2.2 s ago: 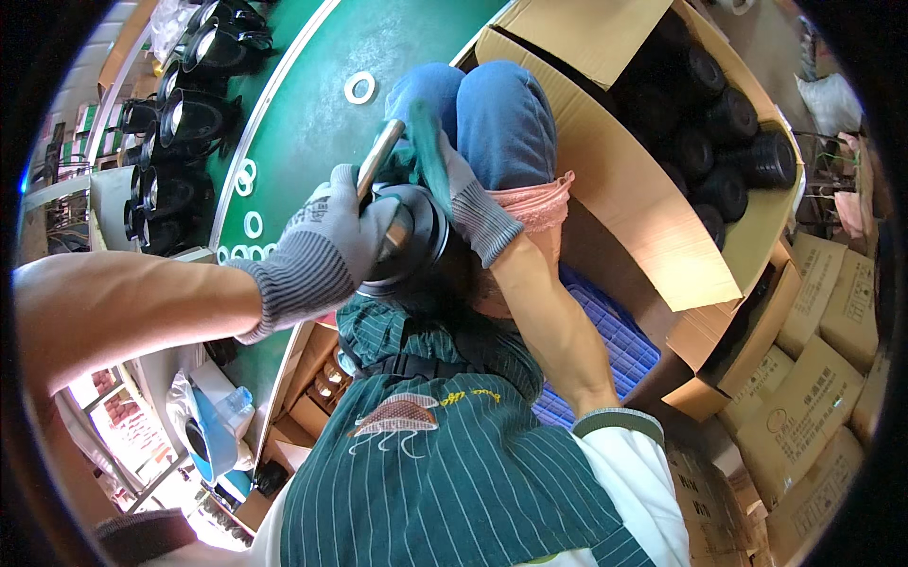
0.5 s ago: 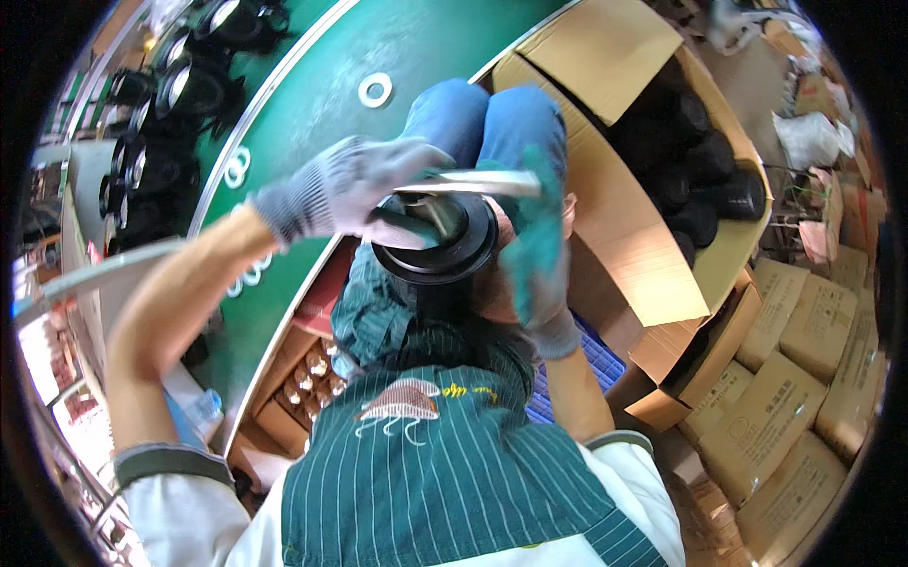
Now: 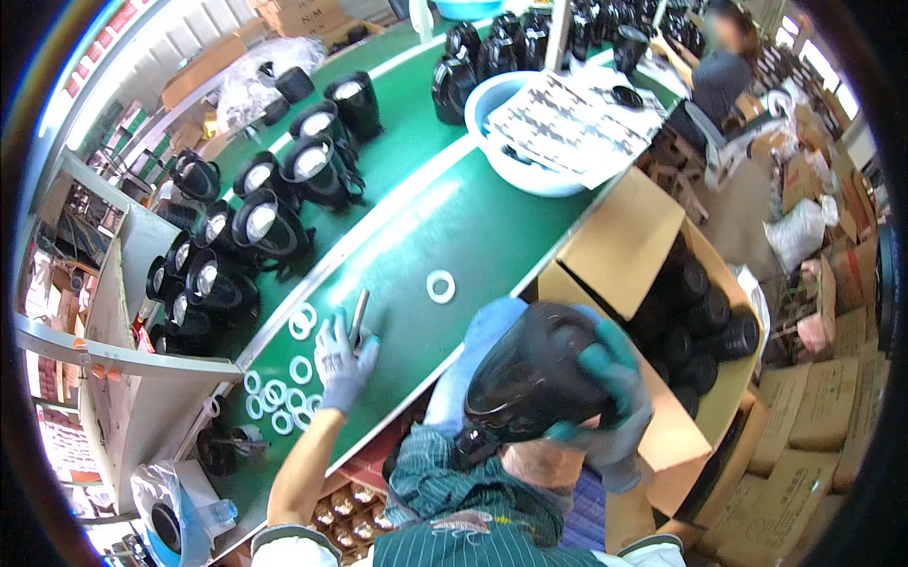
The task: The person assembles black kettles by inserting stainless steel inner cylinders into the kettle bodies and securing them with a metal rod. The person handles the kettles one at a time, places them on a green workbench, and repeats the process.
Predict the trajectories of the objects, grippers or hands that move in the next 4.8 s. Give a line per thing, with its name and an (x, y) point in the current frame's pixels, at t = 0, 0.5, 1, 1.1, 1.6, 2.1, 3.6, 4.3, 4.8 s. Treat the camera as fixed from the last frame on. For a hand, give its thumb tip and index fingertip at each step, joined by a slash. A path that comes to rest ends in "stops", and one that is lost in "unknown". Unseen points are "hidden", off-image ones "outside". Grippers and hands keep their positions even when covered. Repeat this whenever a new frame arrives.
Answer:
black kettle: (536, 376) (419, 150) (417, 119) stops
black kettle: (355, 106) (355, 106) (360, 93) (359, 93) (339, 69) (455, 354) (486, 381) (526, 404) (503, 404)
round black base cap: hidden hidden hidden hidden hidden hidden hidden (614, 409) (580, 392)
left hand: (374, 342)/(347, 315) (414, 173)/(392, 147) (356, 103)/(356, 92) (352, 100)/(353, 93) (299, 92)/(303, 69) (381, 374)/(403, 343) (479, 385)/(479, 362) (478, 405)/(490, 388) (425, 391)/(430, 364)
right hand: (545, 431)/(588, 352) (512, 253)/(488, 256) (498, 258)/(478, 266) (497, 259)/(477, 265) (477, 257)/(493, 208) (481, 426)/(494, 379) (625, 329)/(650, 300) (570, 480)/(609, 377) (579, 414)/(577, 349)

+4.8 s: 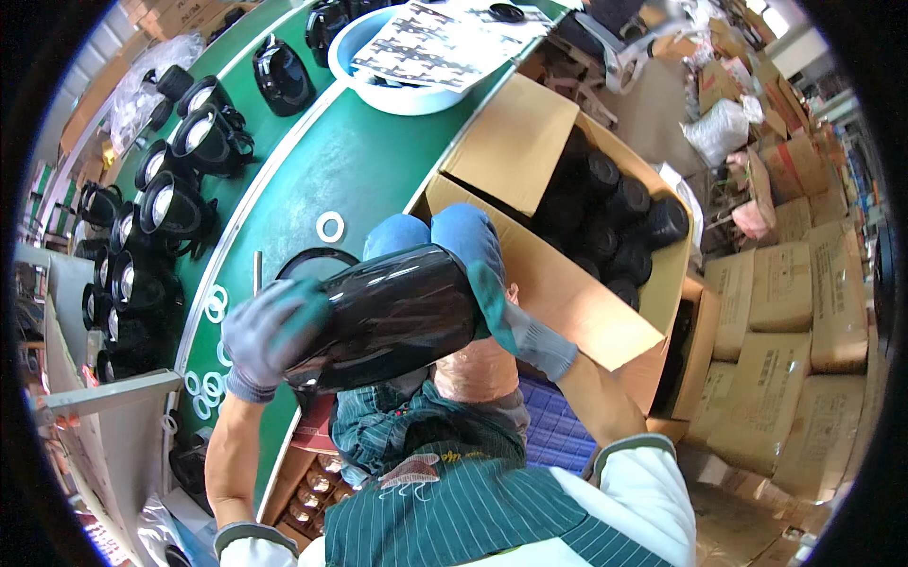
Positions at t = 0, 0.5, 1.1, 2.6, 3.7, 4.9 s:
metal T-handle wrench: (258, 272) (258, 272) (258, 272) (258, 272) (443, 303) (421, 349)
black kettle: (386, 319) (335, 322) (276, 310) (468, 294) (412, 389) (412, 389)
round black base cap: (472, 291) (431, 284) (300, 280) (487, 239) (406, 374) (406, 374)
left hand: (314, 329)/(306, 298) (297, 330)/(290, 303) (288, 302)/(291, 280) (372, 360)/(372, 315) (425, 325)/(419, 297) (413, 343)/(400, 312)
right hand: (476, 313)/(465, 250) (439, 280)/(431, 259) (412, 317)/(415, 208) (505, 278)/(467, 213) (467, 270)/(430, 256) (549, 382)/(478, 372)

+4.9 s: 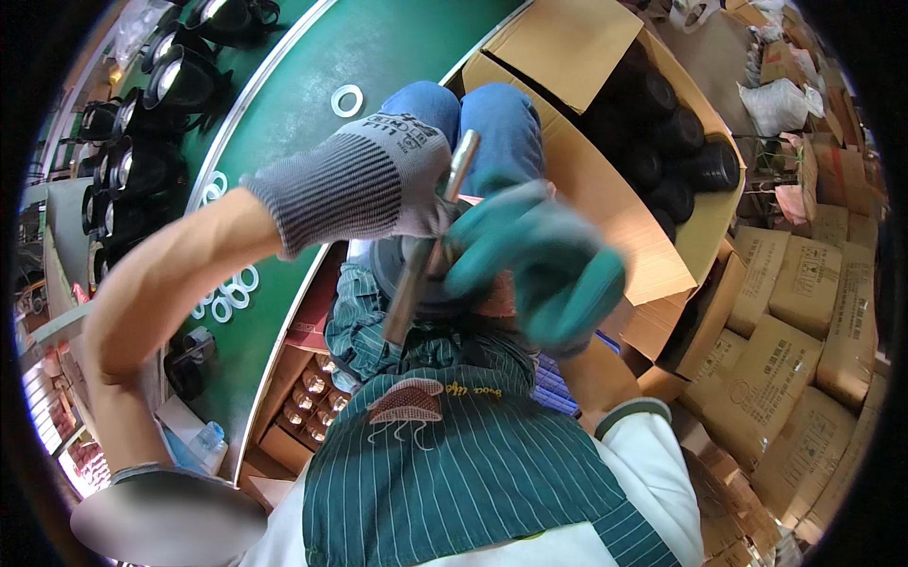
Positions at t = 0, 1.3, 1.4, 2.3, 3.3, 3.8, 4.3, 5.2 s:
metal T-handle wrench: (431, 238) (408, 183) (313, 127) (253, 162) stops
black kettle: (426, 291) (426, 291) (415, 266) outside outside stops
black kettle: (227, 14) (227, 14) (227, 14) (227, 14) (232, 12) (333, 78) (334, 215) (347, 202)
round black base cap: (423, 269) (423, 269) (407, 247) hidden hidden hidden hidden hidden
left hand: (422, 229)/(409, 191) (407, 238)/(404, 150) (352, 160)/(324, 118) (298, 13)/outside (232, 25)/(225, 10) (272, 168)/(267, 130) (306, 205)/(303, 179) (329, 195)/(330, 176)
right hand: (602, 300)/(509, 272) (452, 246)/(467, 185) (426, 309)/(436, 204) (418, 30)/(386, 50) (406, 32)/(383, 38) (368, 159)/(367, 99) (434, 301)/(463, 241) (598, 120)/(628, 111)

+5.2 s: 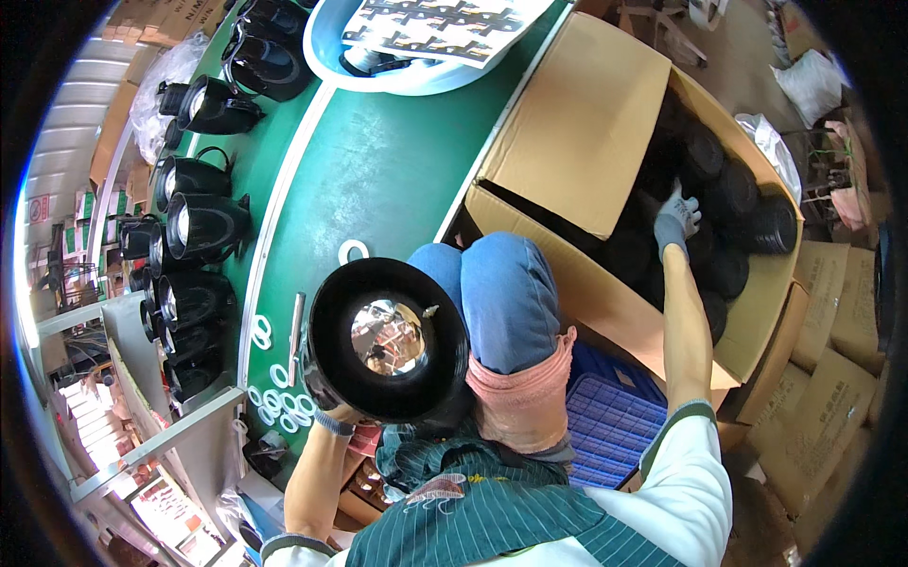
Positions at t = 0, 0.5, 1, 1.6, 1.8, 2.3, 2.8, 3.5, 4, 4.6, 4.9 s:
metal T-handle wrench: (297, 337) (297, 337) (297, 337) (297, 337) (297, 337) (297, 337) (297, 337) (297, 337) (297, 337) (386, 402) (441, 410)
black kettle: (386, 343) (407, 374) (416, 398) (424, 407) (416, 405) (393, 361) (384, 378) (382, 387) (469, 410) (450, 435) (450, 435)
round black base cap: hidden (470, 391) (466, 439) (470, 442) (481, 437) (502, 339) (483, 355) (453, 411) (465, 373) (441, 438) (441, 438)
left hand: (364, 352)/(364, 326) (362, 362)/(387, 341) (366, 375)/(399, 366) (381, 396)/(410, 381) (373, 396)/(401, 379) (304, 394)/(285, 367) (293, 412)/(274, 391) (299, 397)/(296, 362) (424, 439)/(406, 410) (393, 409)/(379, 353) (434, 424)/(416, 370)
right hand: (647, 196)/(680, 178) (455, 488)/(456, 391) (450, 523)/(410, 484) (451, 529)/(408, 497) (459, 528)/(421, 477) (482, 410)/(508, 318) (441, 412)/(457, 332) (422, 487)/(408, 383) (456, 449)/(421, 354) (538, 376)/(475, 292) (481, 326)/(446, 290)

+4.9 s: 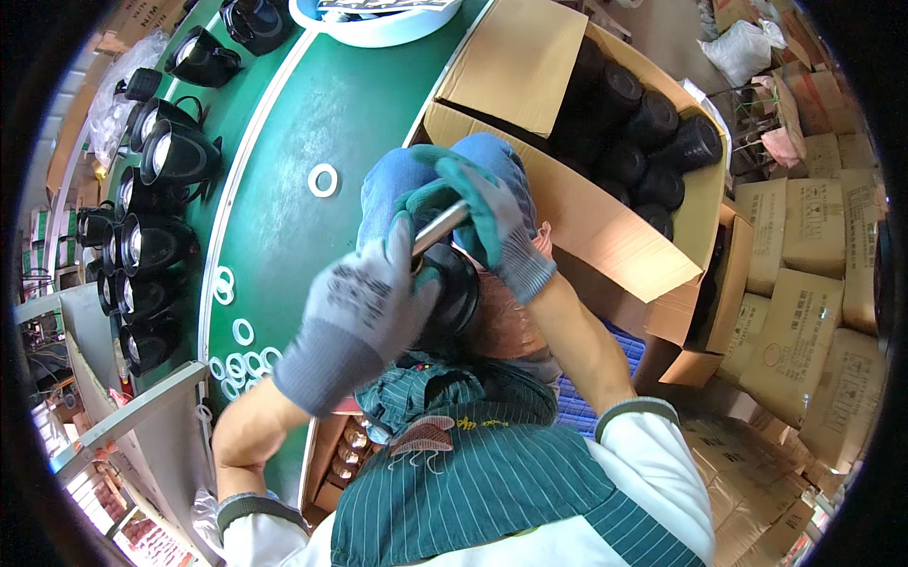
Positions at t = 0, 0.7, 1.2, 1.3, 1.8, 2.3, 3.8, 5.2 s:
metal T-handle wrench: (433, 234) (348, 310) (345, 300) (351, 298) (377, 291) (388, 280) (426, 331) (258, 293)
black kettle: (445, 301) (445, 301) (445, 301) (445, 301) (445, 301) (445, 301) (445, 301) (431, 318)
round black base cap: (447, 283) (447, 283) (447, 283) (447, 283) (447, 283) (447, 283) (447, 283) (402, 322)
left hand: (422, 284)/(399, 223) (368, 260)/(394, 234) (432, 245)/(433, 224) (437, 248)/(435, 232) (516, 242)/(513, 230) (458, 289)/(401, 273) (420, 333)/(436, 255) (314, 315)/(273, 284)
right hand: (458, 163)/(420, 156) (520, 335)/(489, 351) (489, 399)/(490, 380) (486, 403)/(492, 384) (429, 430)/(415, 410) (420, 447)/(380, 413) (515, 300)/(490, 315) (432, 365)/(429, 293)

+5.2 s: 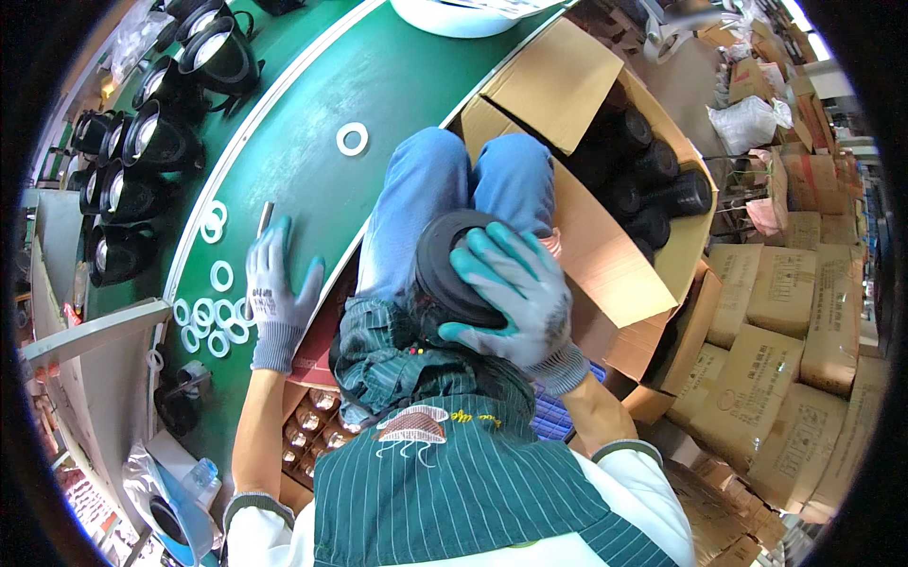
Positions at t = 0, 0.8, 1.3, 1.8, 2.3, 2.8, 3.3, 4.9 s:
black kettle: (461, 281) (380, 69) (289, 4) outside stops
black kettle: hidden outside outside outside outside (415, 135) (390, 221) (428, 240)
left hand: (315, 266)/(283, 223) (353, 124)/(346, 52) (279, 4)/outside outside (195, 10)/outside (350, 236)/(362, 196) (363, 239)/(340, 191) (364, 231)/(369, 196)
right hand: (449, 330)/(466, 256) (473, 117)/(423, 120) (474, 105)/(419, 128) (466, 104)/(409, 125) (336, 86)/outside (438, 240)/(456, 191) (474, 330)/(503, 269) (526, 315)/(530, 163)

